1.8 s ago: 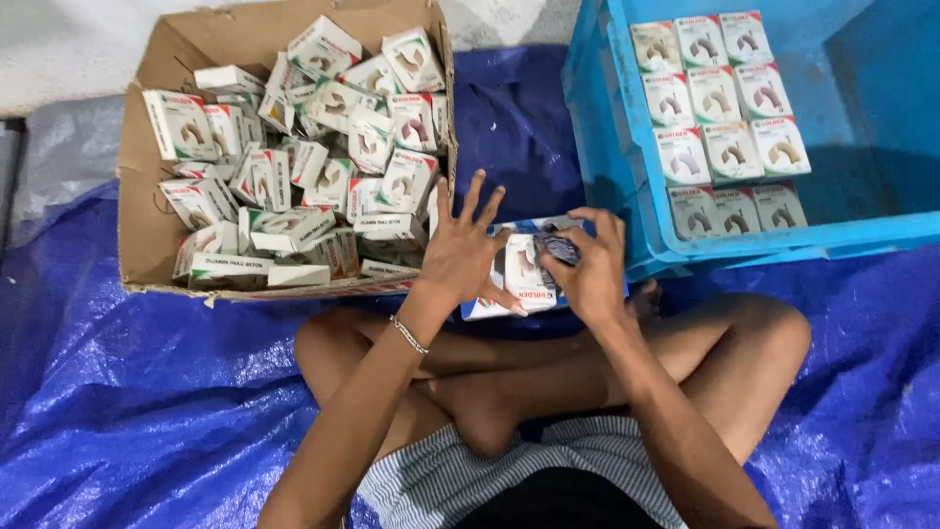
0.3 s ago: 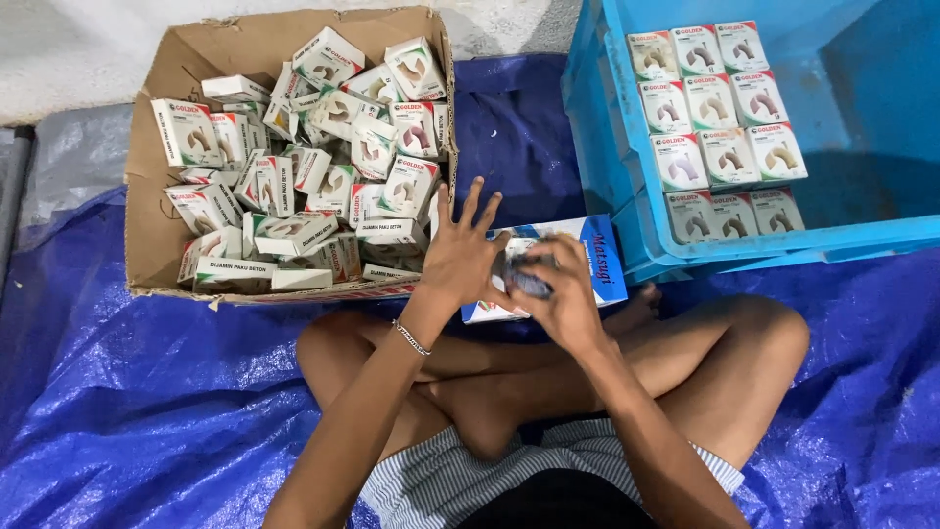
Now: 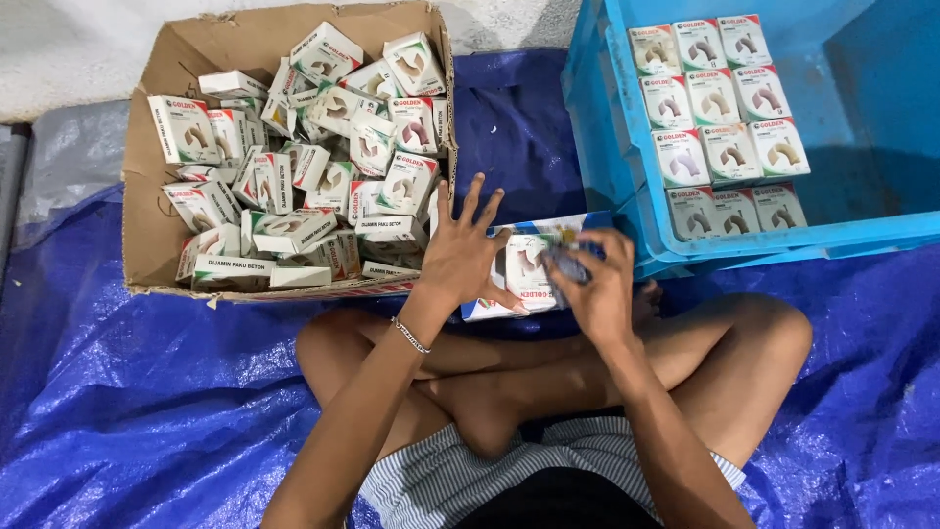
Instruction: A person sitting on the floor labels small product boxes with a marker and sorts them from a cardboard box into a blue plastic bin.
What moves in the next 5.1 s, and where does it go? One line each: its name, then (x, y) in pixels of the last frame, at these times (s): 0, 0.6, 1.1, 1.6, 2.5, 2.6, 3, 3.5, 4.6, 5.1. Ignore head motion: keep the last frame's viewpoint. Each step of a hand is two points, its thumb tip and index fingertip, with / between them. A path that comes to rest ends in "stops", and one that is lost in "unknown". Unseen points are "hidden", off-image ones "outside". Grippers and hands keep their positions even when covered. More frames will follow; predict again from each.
dark blue-grey patterned cloth: (566, 264) (562, 273) (545, 294) (528, 274) (560, 252) (544, 248) (560, 279) (541, 290) (575, 301) (577, 265)
left hand: (523, 313)/(507, 237) (523, 310)/(507, 234) (523, 308)/(508, 235) (526, 306)/(506, 234) (524, 310)/(509, 236) (528, 307)/(508, 234) (527, 310)/(509, 236) (523, 306)/(509, 235) (529, 311)/(493, 237) (517, 291)/(512, 233)
right hand: (545, 265)/(561, 259) (543, 276)/(554, 263) (527, 300)/(536, 287) (509, 286)/(516, 272) (545, 259)/(553, 244) (526, 254)/(535, 238) (543, 282)/(555, 274) (518, 292)/(530, 283) (567, 272)/(572, 274) (571, 224)/(578, 221)

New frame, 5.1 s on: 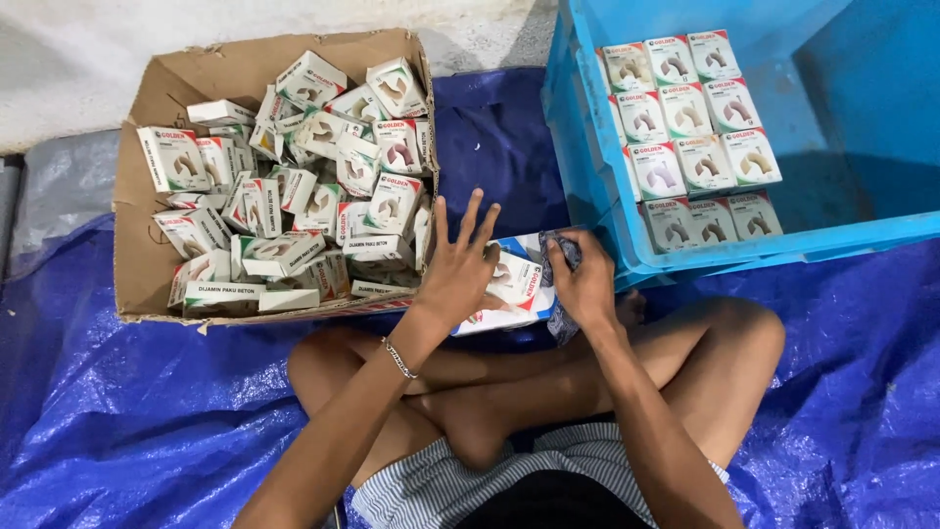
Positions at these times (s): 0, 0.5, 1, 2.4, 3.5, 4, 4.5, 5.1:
dark blue-grey patterned cloth: (560, 279) (559, 306) (557, 291) (542, 265) stops
small white Golden product box: (513, 279) (513, 280) (511, 279) (544, 234) (751, 197) (732, 211) (727, 213) (725, 218)
left hand: (502, 306)/(494, 250) (515, 309)/(482, 264) (506, 318)/(499, 238) (531, 289)/(514, 198) (716, 229)/(718, 168) (691, 218)/(705, 185) (677, 221)/(703, 190) (684, 228)/(685, 214)
right hand: (551, 240)/(558, 236) (555, 287)/(560, 284) (558, 260)/(563, 244) (551, 286)/(546, 193) (784, 226)/(756, 166) (751, 226)/(735, 184) (726, 234)/(734, 217) (711, 214)/(712, 213)

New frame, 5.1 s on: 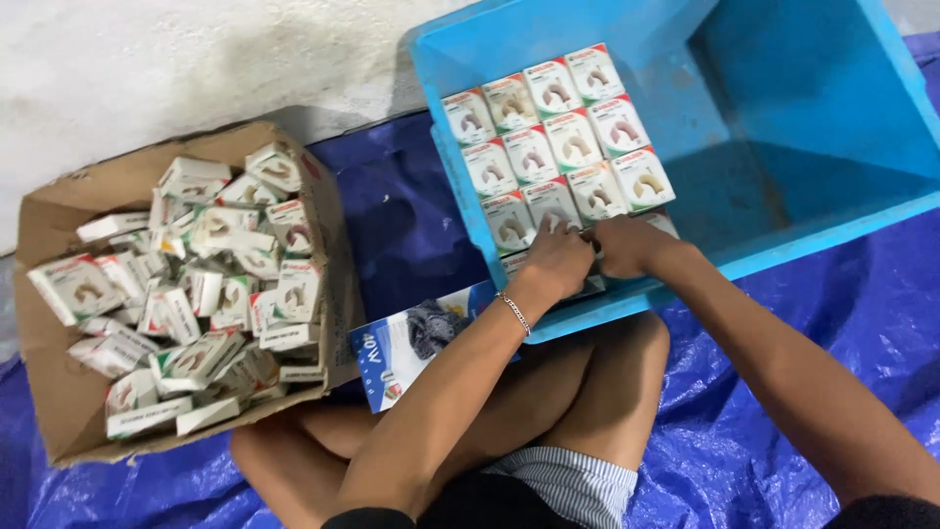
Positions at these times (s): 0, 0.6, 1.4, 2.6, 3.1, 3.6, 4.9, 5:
small stained white product box: hidden hidden hidden hidden (168, 412) (138, 385) (358, 365) (371, 368)
left hand: (574, 272)/(575, 254) (499, 288)/(484, 279) (279, 326)/(269, 313) (183, 366)/(183, 380) (143, 362)/(152, 367) (23, 348)/(127, 353) (360, 399)/(338, 324) (367, 405)/(353, 329)
right hand: (588, 265)/(594, 256) (492, 291)/(503, 300) (273, 331)/(274, 320) (198, 419)/(226, 363) (161, 431)/(179, 378) (109, 389)/(155, 328) (335, 346)/(357, 319) (354, 345)/(372, 322)

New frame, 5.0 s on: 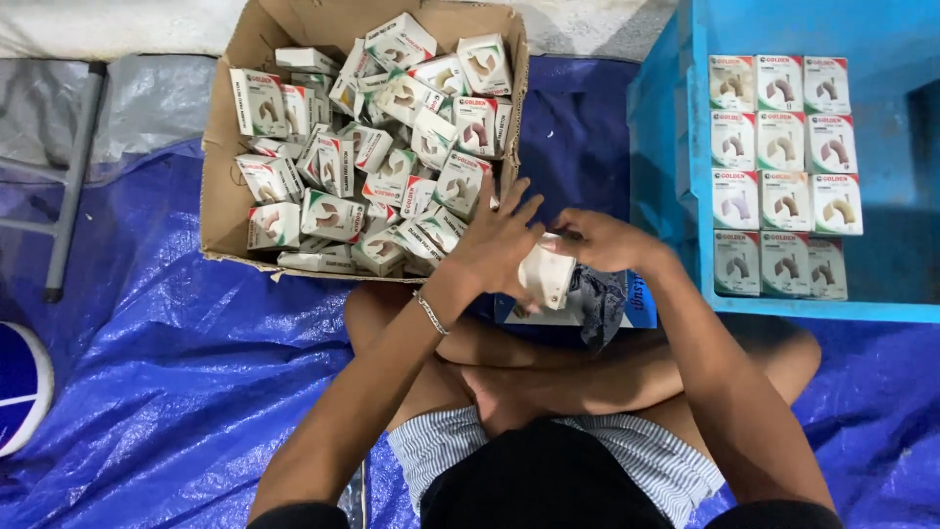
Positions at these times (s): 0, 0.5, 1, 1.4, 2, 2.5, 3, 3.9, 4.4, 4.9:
dark blue-grey patterned cloth: (596, 301) (590, 284) (605, 270) (566, 268) (552, 281) (571, 273) (565, 284) (557, 301) (556, 280) (572, 269)
left hand: (531, 304)/(540, 230) (525, 302)/(529, 239) (535, 308)/(537, 243) stops
right hand: (546, 243)/(553, 232) (587, 309)/(578, 239) (606, 279)/(602, 251) (557, 276)/(550, 254) (540, 282)/(537, 263) (566, 269)/(567, 249) (556, 286)/(550, 269) (542, 305)/(537, 291) (542, 278)/(540, 265) (559, 263)/(563, 251)

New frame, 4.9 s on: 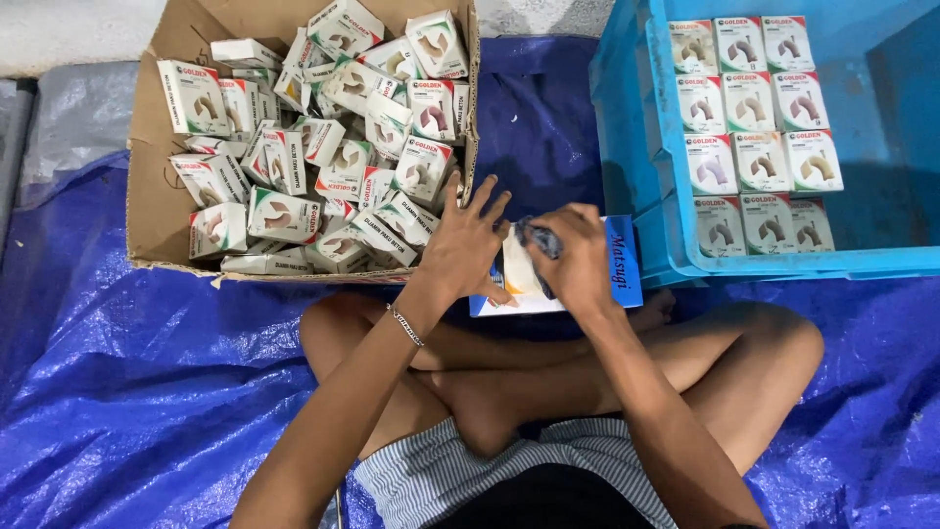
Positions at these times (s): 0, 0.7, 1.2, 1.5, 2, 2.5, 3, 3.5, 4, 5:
dark blue-grey patterned cloth: (542, 245) (530, 264) (544, 255) (524, 277) (541, 261) (549, 274) (545, 297) (531, 293) (541, 271) (560, 290)
right hand: (528, 242)/(531, 228) (517, 247)/(524, 239) (545, 232)/(553, 220) (514, 278)/(510, 265) (529, 240)/(532, 229) (552, 245)/(561, 235) (529, 292)/(538, 285) (508, 288)/(516, 282) (521, 246)/(531, 240) (568, 246)/(575, 242)

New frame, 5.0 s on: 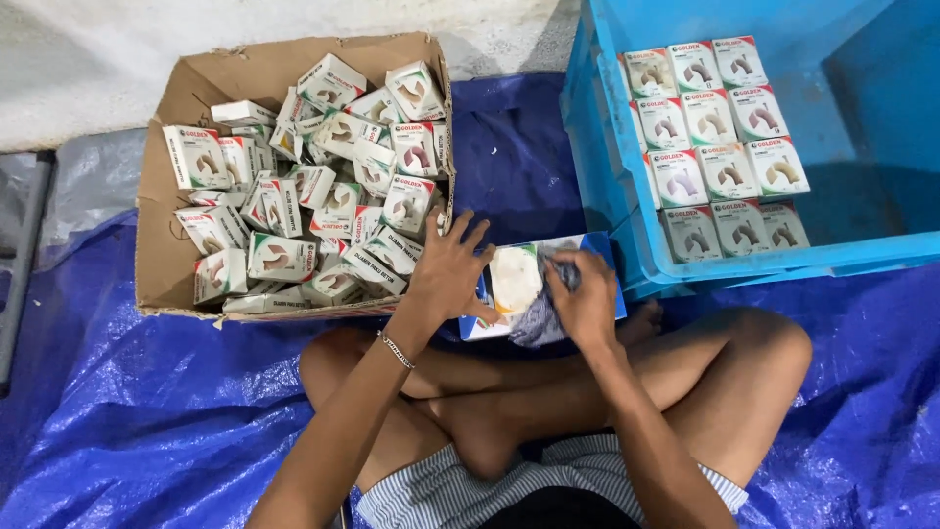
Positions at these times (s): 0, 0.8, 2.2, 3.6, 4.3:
dark blue-grey patterned cloth: (545, 306) (537, 292) (554, 313) (566, 343) (574, 355)
left hand: (503, 317)/(491, 251) (504, 315)/(492, 250) (512, 315)/(522, 257) (527, 325)/(494, 276) (521, 337)/(501, 267)
right hand: (548, 263)/(554, 259) (536, 238)/(543, 242) (545, 269)/(554, 263) (555, 302)/(566, 292) (551, 313)/(553, 303)

